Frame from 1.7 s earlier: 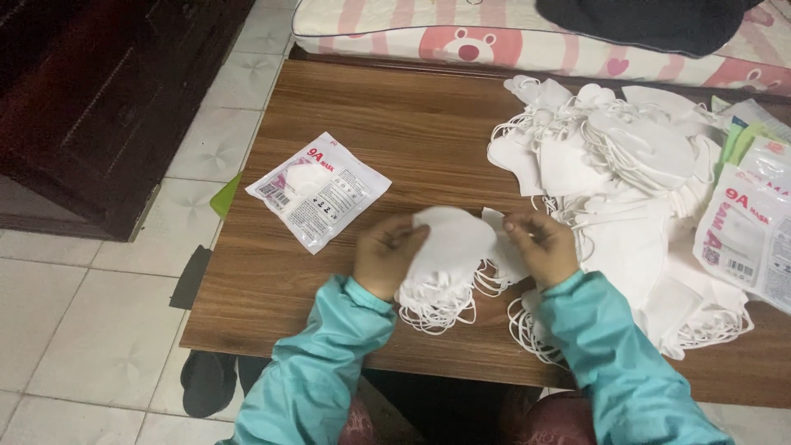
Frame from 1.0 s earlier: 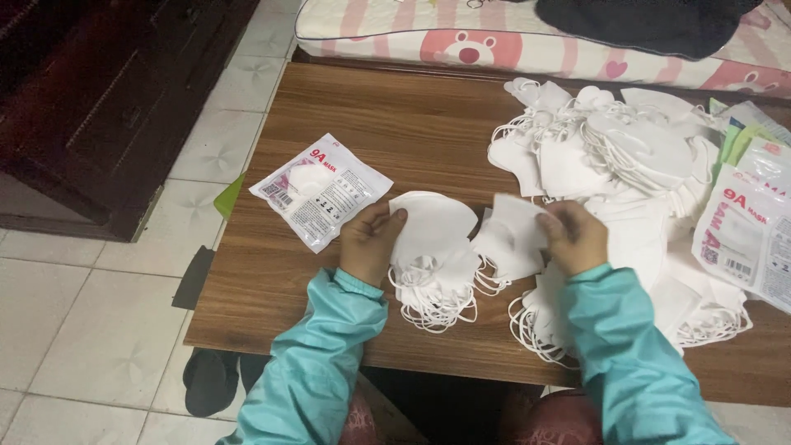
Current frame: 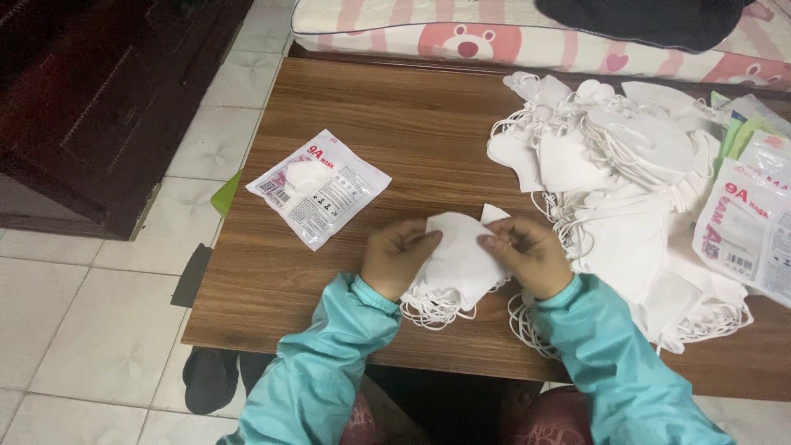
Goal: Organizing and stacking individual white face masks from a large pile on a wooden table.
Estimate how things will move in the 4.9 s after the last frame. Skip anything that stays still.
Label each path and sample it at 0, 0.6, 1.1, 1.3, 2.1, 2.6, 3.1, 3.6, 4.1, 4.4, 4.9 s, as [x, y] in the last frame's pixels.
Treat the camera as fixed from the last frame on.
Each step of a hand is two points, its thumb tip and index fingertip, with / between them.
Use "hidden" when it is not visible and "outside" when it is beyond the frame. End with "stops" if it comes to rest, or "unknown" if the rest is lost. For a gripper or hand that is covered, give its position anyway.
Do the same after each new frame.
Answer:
stack of white face masks: [440, 272] [436, 253] [435, 254] [434, 271] [446, 265] [434, 248] [433, 260] [443, 278] [431, 250] [434, 260] [436, 279]
white face mask: hidden [509, 235] [519, 241] [481, 254] [455, 247] hidden hidden hidden hidden hidden hidden
white face mask: hidden hidden hidden hidden hidden [506, 236] [496, 246] [458, 252] [434, 224] hidden hidden
white face mask: hidden hidden hidden hidden hidden hidden hidden [515, 232] [515, 232] [516, 230] [469, 266]
left hand: [437, 235]/[435, 226] [397, 211]/[396, 204] [407, 217]/[405, 209] [427, 229]/[425, 219] [432, 231]/[424, 219] [393, 208]/[387, 197] [420, 218]/[416, 191] [440, 237]/[434, 215] [397, 211]/[392, 199] [414, 232]/[411, 213] [442, 233]/[438, 226]
right hand: [481, 245]/[486, 234] [521, 239]/[528, 221] [534, 235]/[537, 222] [496, 248]/[497, 238] [489, 239]/[491, 226] [514, 240]/[525, 221] [507, 239]/[510, 228] [472, 249]/[476, 247] [516, 247]/[534, 218] [527, 233]/[538, 222] [479, 271]/[481, 252]

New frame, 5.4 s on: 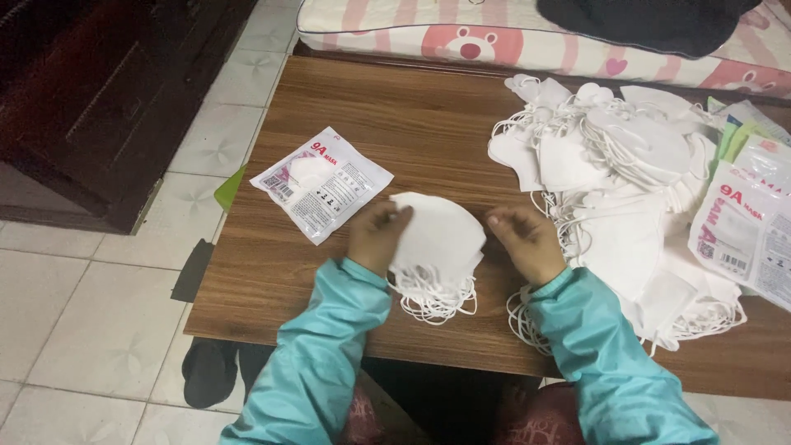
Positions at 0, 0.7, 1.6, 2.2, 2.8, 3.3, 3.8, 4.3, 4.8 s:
stack of white face masks: [435, 260] [422, 262] [508, 242] stops
small stack of white face masks: hidden [355, 193] [430, 234] [433, 238] [446, 257] [433, 239] [429, 239] [429, 247] [442, 259]
white face mask: hidden hidden [510, 228] [496, 250] [458, 258] hidden hidden hidden hidden
white face mask: hidden hidden hidden hidden hidden hidden [509, 230] [485, 245] [457, 249]
left hand: [412, 215]/[407, 214] [323, 187]/[322, 195] [402, 211]/[408, 207] [417, 218]/[418, 214] [439, 232]/[444, 233] [408, 215]/[414, 213] [407, 217]/[412, 213] [420, 225]/[422, 223] [425, 223]/[431, 227]
right hand: [486, 220]/[487, 216] [423, 280]/[414, 245] [521, 236]/[534, 195] [513, 236]/[519, 219] [472, 245]/[477, 238] [515, 240]/[534, 200] [530, 235]/[539, 223] [500, 239]/[506, 228] [473, 242]/[481, 234]

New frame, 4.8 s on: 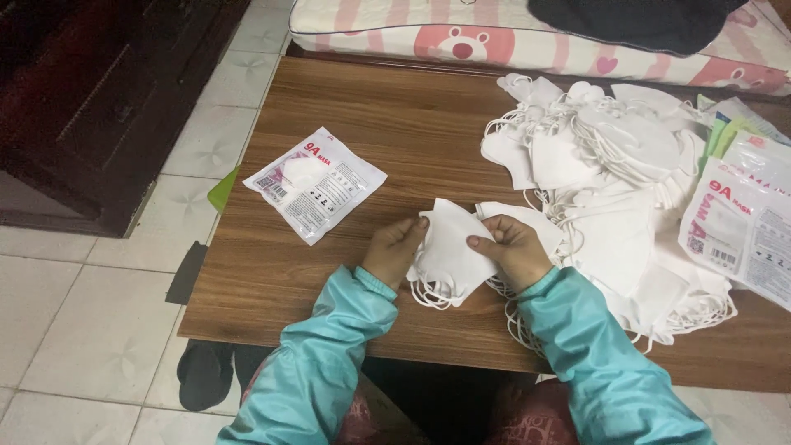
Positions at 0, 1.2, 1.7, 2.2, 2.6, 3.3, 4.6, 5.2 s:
small stack of white face masks: [439, 257] [441, 244] [424, 231] [424, 243] [441, 255] [428, 235] [443, 254] [432, 250]
white face mask: hidden hidden [504, 223] [487, 244] [447, 253] hidden hidden hidden
left hand: [421, 221]/[428, 225] [410, 215]/[411, 211] [393, 206]/[387, 184] [414, 219]/[410, 214] [422, 221]/[422, 218] [401, 210]/[404, 206] [416, 220]/[418, 222] [408, 217]/[411, 218]
right hand: [470, 240]/[477, 231] [498, 226]/[499, 211] [514, 235]/[531, 206] [504, 233]/[507, 219] [468, 243]/[469, 235] [505, 235]/[525, 200] [475, 230]/[479, 221] [496, 225]/[499, 215]

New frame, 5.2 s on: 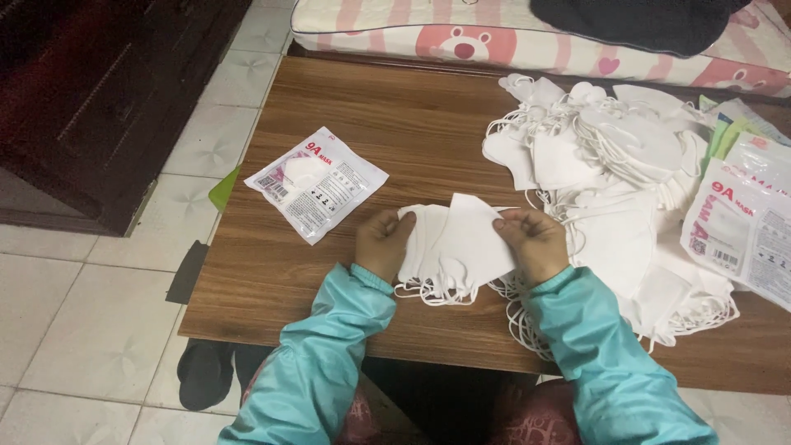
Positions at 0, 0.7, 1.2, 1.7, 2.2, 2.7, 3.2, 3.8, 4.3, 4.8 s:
small stack of white face masks: [433, 250] [447, 254] [453, 254] [457, 263] [458, 256] [427, 227] [425, 231] [444, 242] [431, 229] [432, 230]
white face mask: hidden hidden hidden hidden hidden [509, 227] [489, 235] [452, 239] hidden hidden
white face mask: hidden hidden hidden hidden hidden hidden hidden hidden [505, 226] [492, 215]
left hand: [408, 216]/[411, 218] [437, 235]/[426, 217] [432, 228]/[420, 206] [436, 232]/[425, 205] [442, 250]/[453, 230] [412, 227]/[420, 216] [424, 233]/[429, 226] [431, 237]/[438, 227] [414, 226]/[421, 216] [420, 226]/[423, 218]
right hand: [496, 224]/[500, 215] [483, 226]/[487, 219] [481, 237]/[485, 226] [457, 259]/[471, 205] [511, 211]/[511, 203] [536, 224]/[544, 207] [506, 232]/[507, 224] [481, 224]/[484, 215] [510, 238]/[528, 209] [505, 222]/[513, 211]

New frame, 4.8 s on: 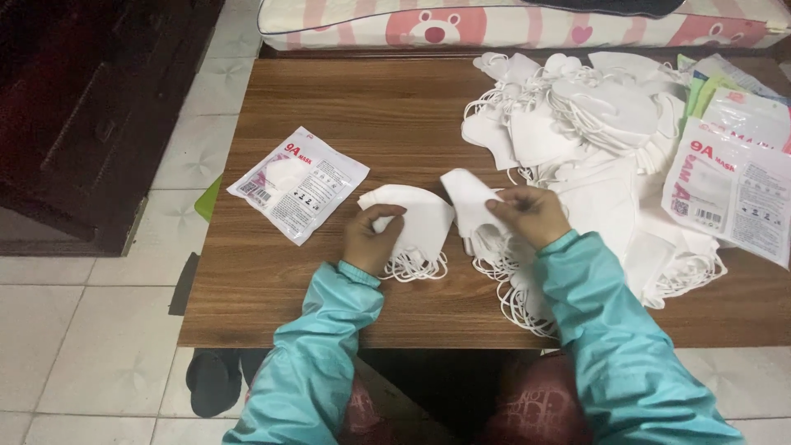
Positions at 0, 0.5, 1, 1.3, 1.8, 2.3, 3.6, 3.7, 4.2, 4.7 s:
small stack of white face masks: [413, 224] [421, 227] [411, 222] [411, 222] [416, 225] [430, 236] [422, 230] [419, 230] [429, 233] [421, 231]
white face mask: [473, 203] [423, 222] hidden hidden hidden hidden hidden hidden hidden hidden
white face mask: hidden hidden hidden [489, 215] [468, 222] [434, 232] hidden hidden hidden hidden
white face mask: hidden hidden hidden hidden hidden hidden [496, 200] [493, 202] [444, 219] hidden
left hand: [400, 221]/[403, 213] [428, 227]/[417, 211] [394, 227]/[402, 213] [392, 227]/[402, 213] [403, 227]/[415, 219] [424, 226]/[419, 226] [401, 224]/[415, 197] [400, 220]/[416, 201] [407, 225]/[403, 196] [400, 219]/[382, 180]
right hand: [486, 209]/[494, 198] [444, 230]/[454, 221] [487, 231]/[490, 209] [495, 229]/[493, 219] [481, 230]/[476, 216] [442, 246]/[439, 232] [511, 195]/[524, 180] [513, 195]/[523, 186] [458, 217]/[468, 210] [464, 209]/[468, 195]

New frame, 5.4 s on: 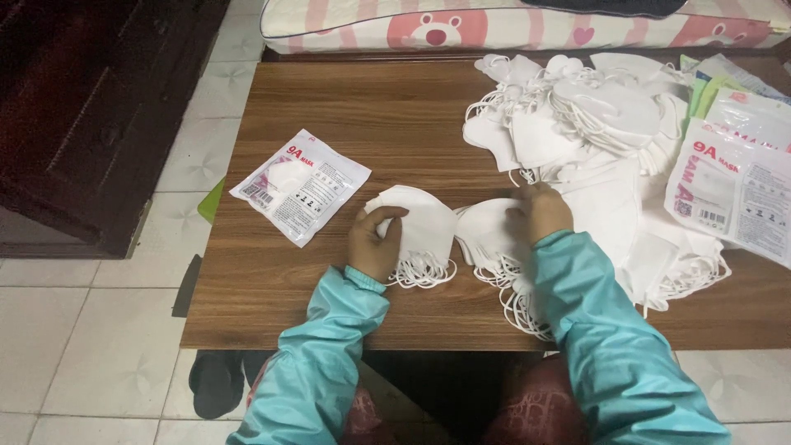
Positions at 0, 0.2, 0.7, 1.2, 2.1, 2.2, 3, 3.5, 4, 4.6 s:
small stack of white face masks: [417, 227] [415, 227] [408, 227] [431, 239] [433, 242] [425, 243] [414, 237] [414, 232] [411, 241] [419, 235]
white face mask: [494, 224] [493, 221] [479, 215] [442, 230] hidden hidden hidden hidden hidden hidden
white face mask: hidden hidden hidden hidden hidden hidden [487, 230] [484, 229] [461, 225] [424, 224]
left hand: [396, 219]/[406, 210] [395, 219]/[405, 211] [398, 215]/[400, 210] [406, 216]/[413, 216] [404, 222]/[410, 229] [400, 223]/[405, 231] [385, 212]/[389, 214] [384, 207]/[387, 207] [400, 215]/[401, 214] [388, 210]/[390, 208]
right hand: [514, 212]/[514, 194] [521, 200]/[518, 191] [513, 200]/[516, 188] [473, 219]/[476, 211] [476, 208]/[472, 197] [492, 207]/[500, 194] [508, 217]/[509, 203] [511, 207]/[510, 202] [491, 208]/[489, 201] [491, 218]/[491, 198]

